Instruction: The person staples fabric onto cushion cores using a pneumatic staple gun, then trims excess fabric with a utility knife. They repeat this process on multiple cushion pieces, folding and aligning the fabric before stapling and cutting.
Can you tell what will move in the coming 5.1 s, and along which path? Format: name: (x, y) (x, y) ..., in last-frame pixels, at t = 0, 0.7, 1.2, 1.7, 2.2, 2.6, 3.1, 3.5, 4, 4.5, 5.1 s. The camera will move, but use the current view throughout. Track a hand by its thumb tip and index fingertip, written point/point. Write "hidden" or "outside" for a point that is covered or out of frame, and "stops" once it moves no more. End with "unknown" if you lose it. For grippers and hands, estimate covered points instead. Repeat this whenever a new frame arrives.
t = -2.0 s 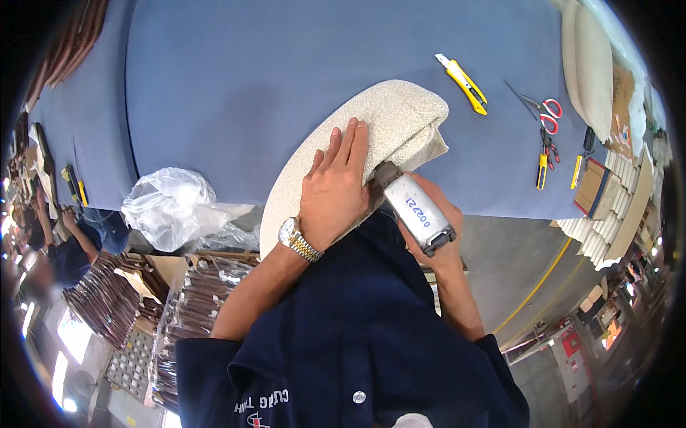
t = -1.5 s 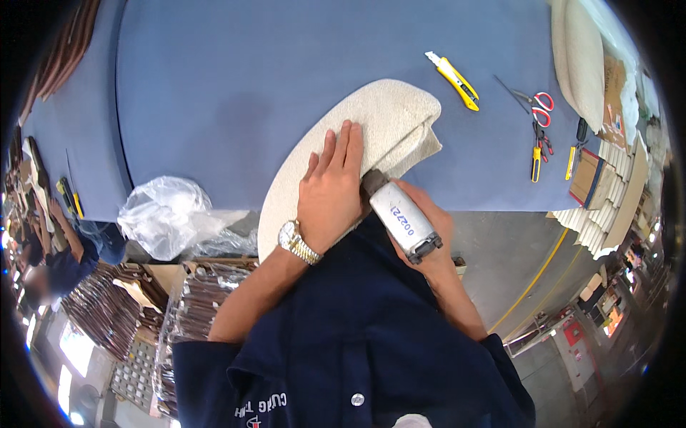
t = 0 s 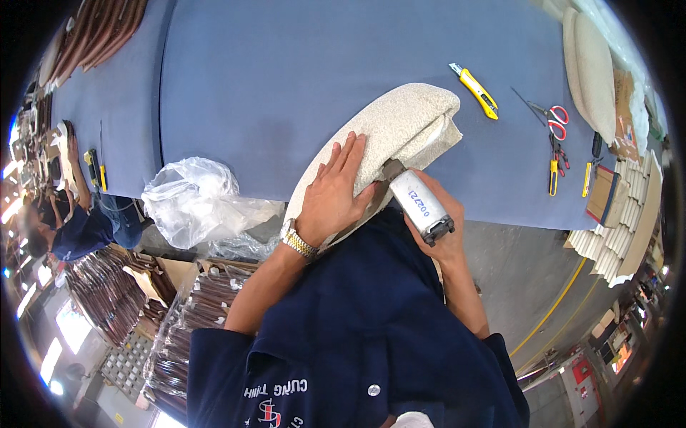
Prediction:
beige fabric-covered cushion: (367, 148) (367, 149) (364, 151) (364, 152) (364, 154) (358, 168) (368, 154) (367, 149) (366, 154) (365, 158) (372, 158)
silver pneumatic staple gun: (418, 203) (414, 213) (415, 216) (407, 223) (400, 231) (401, 219) (392, 225) (386, 224) (380, 238) (380, 246) (360, 237)
left hand: (370, 188)/(360, 134) (365, 191)/(360, 135) (369, 195)/(362, 138) (367, 195)/(363, 141) (366, 192)/(359, 139) (356, 217)/(356, 135) (348, 204)/(341, 150) (351, 206)/(342, 149) (351, 209)/(343, 156) (351, 210)/(345, 155) (346, 197)/(334, 142)
right hand: (409, 208)/(414, 173) (402, 219)/(408, 182) (399, 226)/(407, 188) (393, 231)/(399, 192) (389, 238)/(394, 199) (389, 228)/(394, 192) (383, 232)/(388, 192) (375, 236)/(380, 190) (373, 247)/(377, 202) (373, 257)/(377, 211) (354, 247)/(364, 205)

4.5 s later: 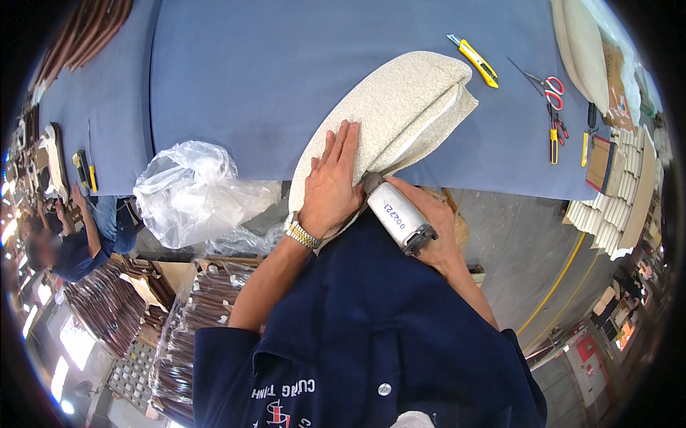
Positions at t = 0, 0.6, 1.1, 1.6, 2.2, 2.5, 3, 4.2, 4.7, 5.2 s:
silver pneumatic staple gun: (398, 214) (376, 206) (365, 190) (379, 210) (375, 219) (373, 216) (357, 222) (352, 229) (325, 225) (325, 215)
left hand: (361, 182)/(352, 124) (355, 168)/(340, 110) (336, 176)/(321, 120) (346, 190)/(331, 133) (346, 191)/(334, 134) (344, 189)/(333, 131) (340, 195)/(333, 125) (322, 206)/(310, 147) (326, 198)/(310, 143) (329, 197)/(316, 142)
right hand: (390, 227)/(392, 177) (369, 218)/(379, 170) (355, 199)/(367, 155) (371, 217)/(374, 173) (367, 228)/(370, 184) (364, 224)/(368, 181) (349, 233)/(354, 188) (340, 240)/(349, 195) (325, 242)/(333, 200) (327, 235)/(333, 190)

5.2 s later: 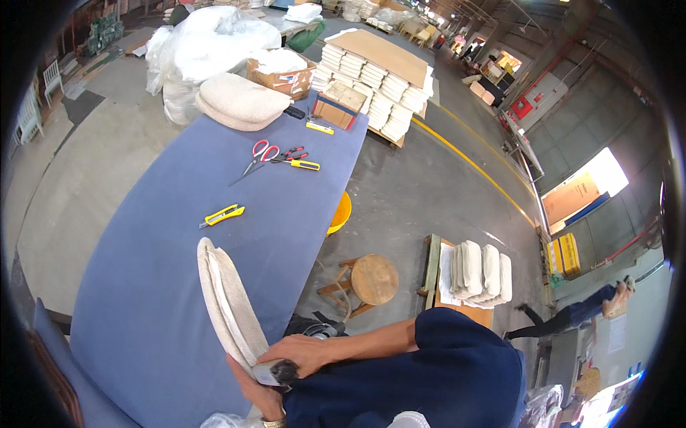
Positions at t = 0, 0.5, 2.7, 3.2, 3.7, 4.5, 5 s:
beige fabric-covered cushion: (232, 310) (204, 311) (208, 314) stops
silver pneumatic staple gun: (274, 372) (262, 316) (277, 328) (276, 331) (274, 337) (289, 333) (288, 333)
left hand: (269, 365)/(229, 355) (242, 351)/(213, 339) (265, 357)/(220, 360) (260, 363)/(217, 364) (261, 365)/(216, 366) (271, 363)/(227, 367) (273, 365)/(231, 370)
right hand: (291, 377)/(258, 360) (272, 335)/(239, 327) (272, 351)/(243, 346) (275, 352)/(246, 349) (270, 354)/(242, 354) (282, 354)/(255, 352) (286, 353)/(257, 353)

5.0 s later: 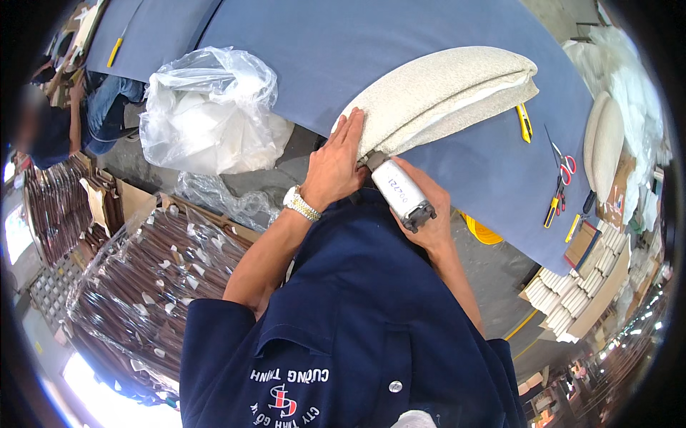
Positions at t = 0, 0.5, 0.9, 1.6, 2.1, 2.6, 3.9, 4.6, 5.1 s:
beige fabric-covered cushion: (437, 96) (433, 98) (424, 95) (442, 92) (435, 74) (411, 90) (447, 78) (487, 95) (477, 94)
silver pneumatic staple gun: (400, 192) (410, 212) (420, 195) (461, 167) (487, 148) stops
left hand: (361, 167)/(356, 111) (367, 176)/(364, 116) (368, 169)/(368, 115) (388, 143)/(389, 90) (351, 91)/(375, 61) (357, 122)/(381, 94) (412, 44)/(433, 57) (502, 73)/(483, 38) (512, 35)/(508, 29)
right hand: (392, 197)/(397, 159) (398, 204)/(402, 167) (400, 196)/(404, 163) (437, 129)/(459, 92) (502, 85)/(500, 56) (494, 109)/(494, 79) (410, 163)/(454, 120) (511, 102)/(521, 95) (527, 121)/(534, 117)

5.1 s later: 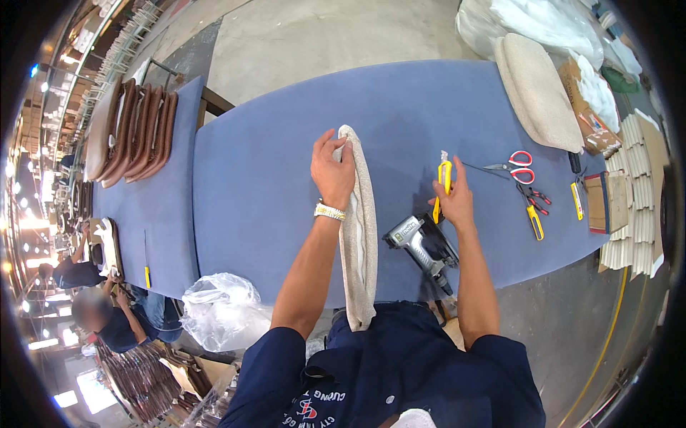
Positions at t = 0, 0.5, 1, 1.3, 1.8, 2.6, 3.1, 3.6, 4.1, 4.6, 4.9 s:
beige fabric-covered cushion: (358, 225) (361, 222) (360, 214) (361, 212) (361, 211) (361, 213) (360, 213) (357, 210) (359, 218) (362, 228) (362, 228)
large yellow utility knife: (443, 186) (443, 144) (396, 159) (385, 160) (380, 160) (379, 159) (380, 167) (392, 196) (394, 219) (402, 216) (402, 221)
left hand: (348, 144)/(344, 141) (354, 147)/(351, 146) (343, 148)/(342, 152) (345, 148)/(342, 151) (347, 150)/(343, 153) (342, 147)/(343, 150) (338, 147)/(341, 150) (321, 150)/(323, 152) (335, 165)/(331, 169) (363, 176)/(348, 176) (362, 170)/(358, 170)
right hand: (437, 183)/(443, 168) (438, 156)/(419, 132) (372, 156)/(382, 133) (365, 153)/(371, 135) (364, 155)/(366, 136) (361, 154)/(363, 142) (363, 161)/(364, 149) (370, 190)/(372, 176) (374, 209)/(377, 194) stops

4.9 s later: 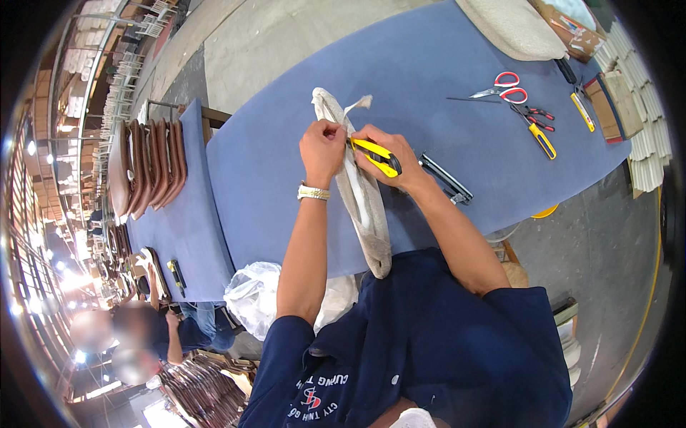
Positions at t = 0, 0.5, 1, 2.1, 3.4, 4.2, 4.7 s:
beige fabric-covered cushion: (357, 182) (355, 182) (347, 188) (336, 192) (329, 197) (333, 194) (338, 192)
large yellow utility knife: (375, 156) (387, 181) (389, 231) (380, 250) (381, 287) (384, 287) (382, 297)
left hand: (341, 129)/(338, 131) (325, 131)/(327, 132) (318, 122)/(321, 126) (348, 191)/(335, 191) (332, 217)/(326, 209) (356, 241)/(347, 245) (349, 233)/(348, 243)
right hand: (357, 155)/(358, 140) (368, 176)/(369, 161) (370, 224)/(371, 210) (361, 238)/(362, 221) (366, 275)/(365, 258) (367, 275)/(369, 257) (367, 286)/(367, 270)

